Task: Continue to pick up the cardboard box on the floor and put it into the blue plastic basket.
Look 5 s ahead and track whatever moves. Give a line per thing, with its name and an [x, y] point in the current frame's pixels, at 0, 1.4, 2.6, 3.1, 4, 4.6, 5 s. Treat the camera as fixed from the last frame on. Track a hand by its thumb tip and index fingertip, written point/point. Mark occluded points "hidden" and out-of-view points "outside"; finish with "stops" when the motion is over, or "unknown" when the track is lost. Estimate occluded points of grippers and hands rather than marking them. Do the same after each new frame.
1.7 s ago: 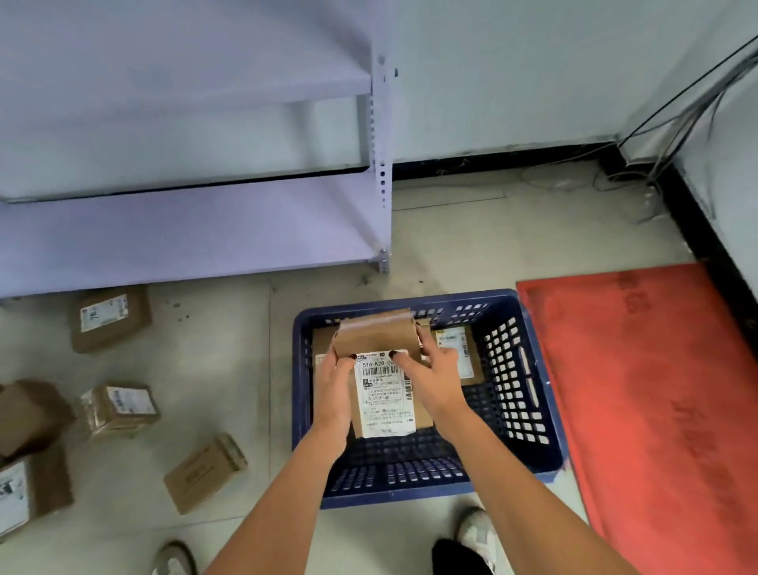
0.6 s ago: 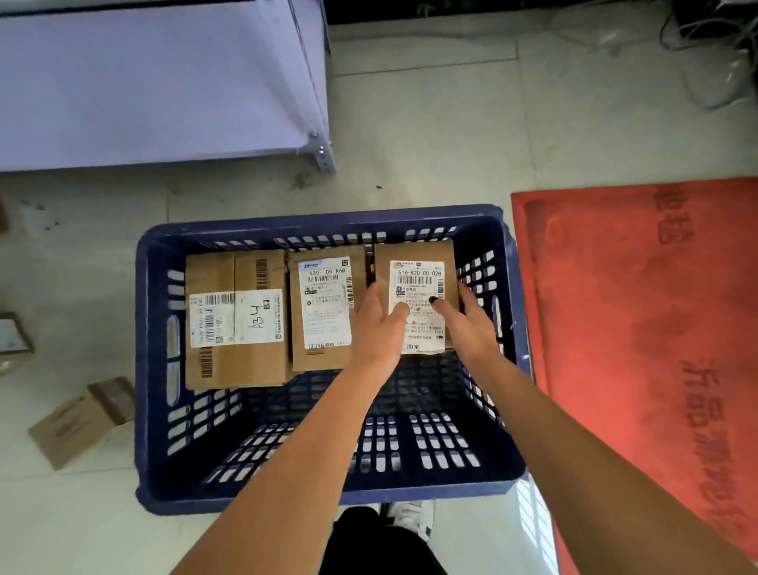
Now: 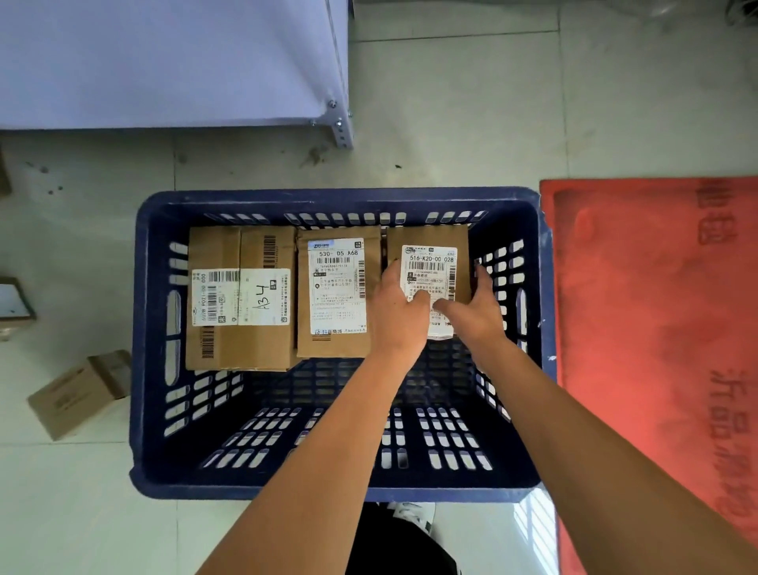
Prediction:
cardboard box with black-smudged label: outside outside outside outside outside outside [123, 466]
left hand: [422, 291]/[408, 260] outside outside outside outside outside [41, 513]/[62, 412]
right hand: [435, 302]/[474, 262] outside outside outside outside outside [76, 507]/[180, 412]

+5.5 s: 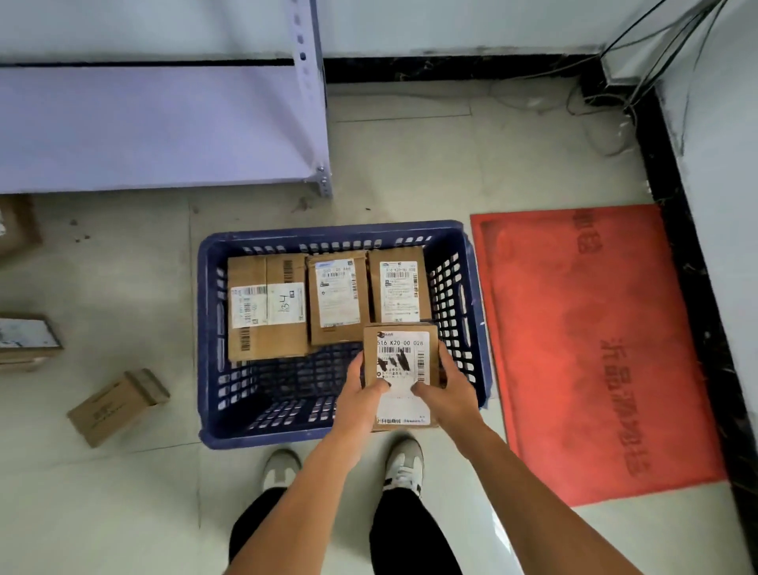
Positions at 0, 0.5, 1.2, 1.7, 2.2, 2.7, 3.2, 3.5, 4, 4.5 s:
cardboard box with black-smudged label: [402, 376] [412, 364] [402, 357] stops
left hand: [384, 385]/[368, 349] [405, 369]/[389, 344] [401, 361]/[388, 346] [395, 358]/[382, 346] [338, 404]/[322, 381] outside outside outside outside outside
right hand: [414, 388]/[437, 341] [417, 367]/[441, 335] [404, 360]/[422, 338] [411, 363]/[430, 335] [369, 393]/[395, 358] [34, 439]/[98, 379] outside outside outside outside

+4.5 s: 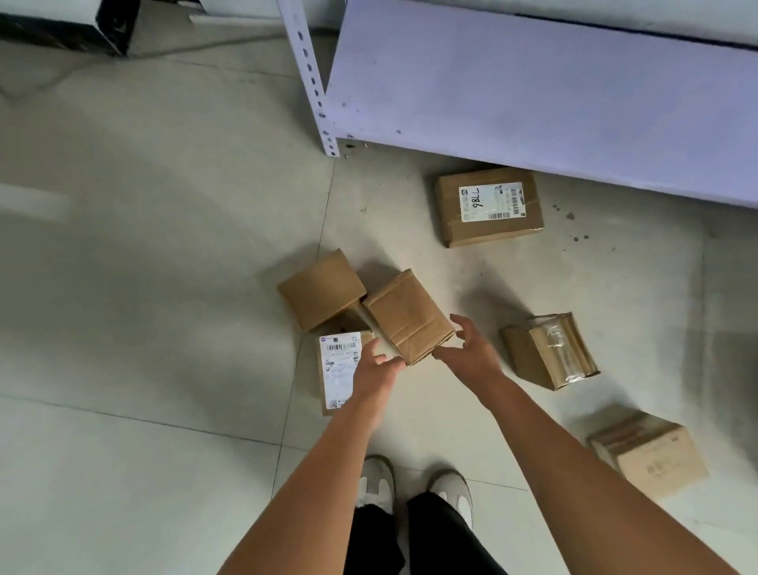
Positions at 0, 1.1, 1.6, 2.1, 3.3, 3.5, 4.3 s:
cardboard box with yellow-cornered label: [409, 317] outside hidden hidden hidden outside outside

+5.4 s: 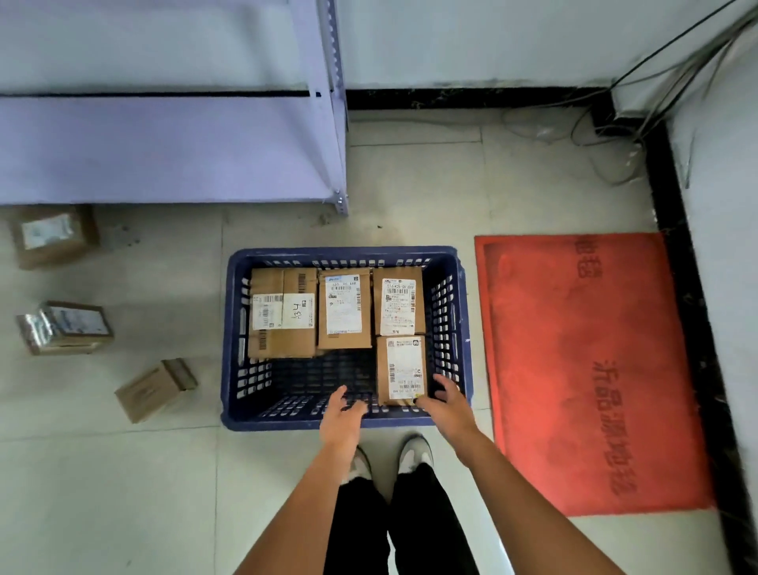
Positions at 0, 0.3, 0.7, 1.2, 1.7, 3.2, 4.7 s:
narrow clear-taped cardboard box: [65, 327] [65, 327] [65, 327] [65, 327] [65, 327] [34, 335] [39, 415]
left hand: [363, 405]/[346, 387] [308, 516]/[284, 448] outside outside outside outside/[1, 318] outside
right hand: [415, 400]/[432, 376] [359, 538]/[394, 451] outside/[87, 503] outside outside [2, 321]/[24, 322] [22, 442]/[66, 437]

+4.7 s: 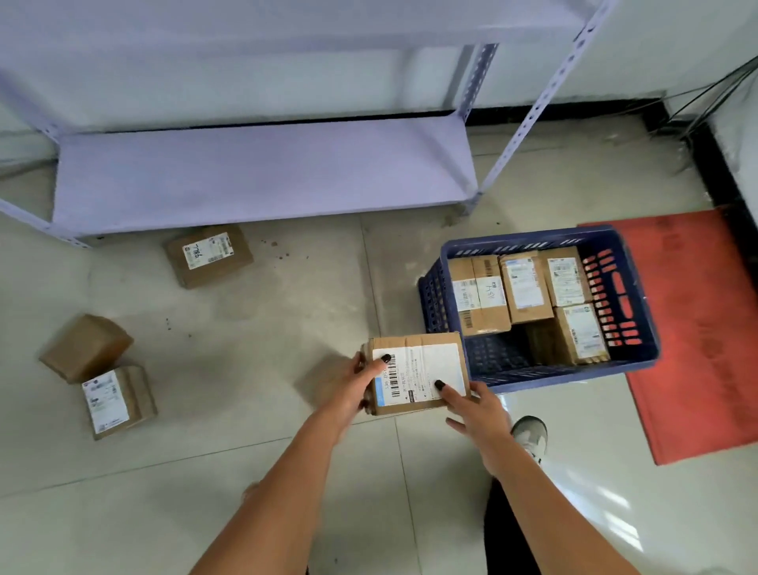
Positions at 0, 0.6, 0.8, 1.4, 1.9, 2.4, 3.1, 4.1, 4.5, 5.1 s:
narrow clear-taped cardboard box: [417, 372] [569, 365] [570, 358] [534, 355] [516, 353] [514, 350] [521, 347] stops
printed cardboard box marked 8825: [342, 385] [342, 385] [342, 385] [342, 385] [342, 385] [342, 385] [342, 385] [339, 386] [332, 377] [351, 351]
left hand: [386, 363]/[389, 355] [558, 364]/[546, 360] [559, 353]/[543, 341] [524, 352]/[508, 347] [510, 355]/[500, 348] [508, 350]/[504, 343] [480, 366]/[465, 352] [311, 392]/[305, 395] [310, 375]/[305, 375] [325, 365]/[322, 359]
right hand: [436, 387]/[452, 385] [617, 364]/[612, 350] [613, 364]/[608, 350] [572, 357]/[566, 342] [544, 355]/[547, 336] [535, 357]/[536, 346] [513, 361]/[507, 334] [347, 369]/[356, 351] [341, 357]/[347, 348] [371, 352]/[387, 332]

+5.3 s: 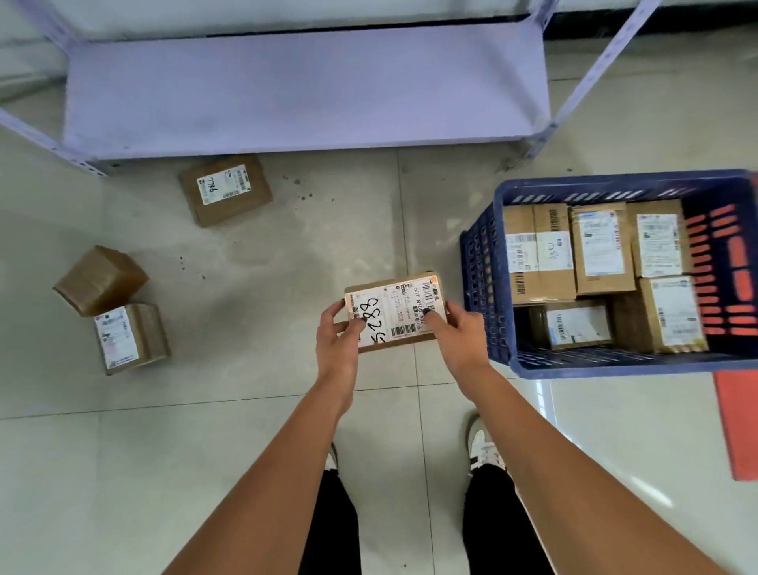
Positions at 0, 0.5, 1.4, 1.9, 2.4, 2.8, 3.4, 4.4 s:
printed cardboard box marked 8825: [396, 312] [577, 311] [534, 326] [531, 324] [529, 321] [554, 317] [554, 317] hidden
left hand: [364, 323]/[355, 303] [544, 328]/[524, 293] [534, 332]/[505, 318] [526, 330]/[505, 318] [531, 328]/[512, 314] [570, 315]/[537, 289] [464, 270]/[423, 224] outside
right hand: [423, 314]/[424, 301] [614, 320]/[616, 302] [554, 332]/[561, 324] [550, 333]/[551, 322] [549, 332]/[548, 321] [583, 314]/[587, 292] [509, 284]/[535, 228] outside/[46, 305]

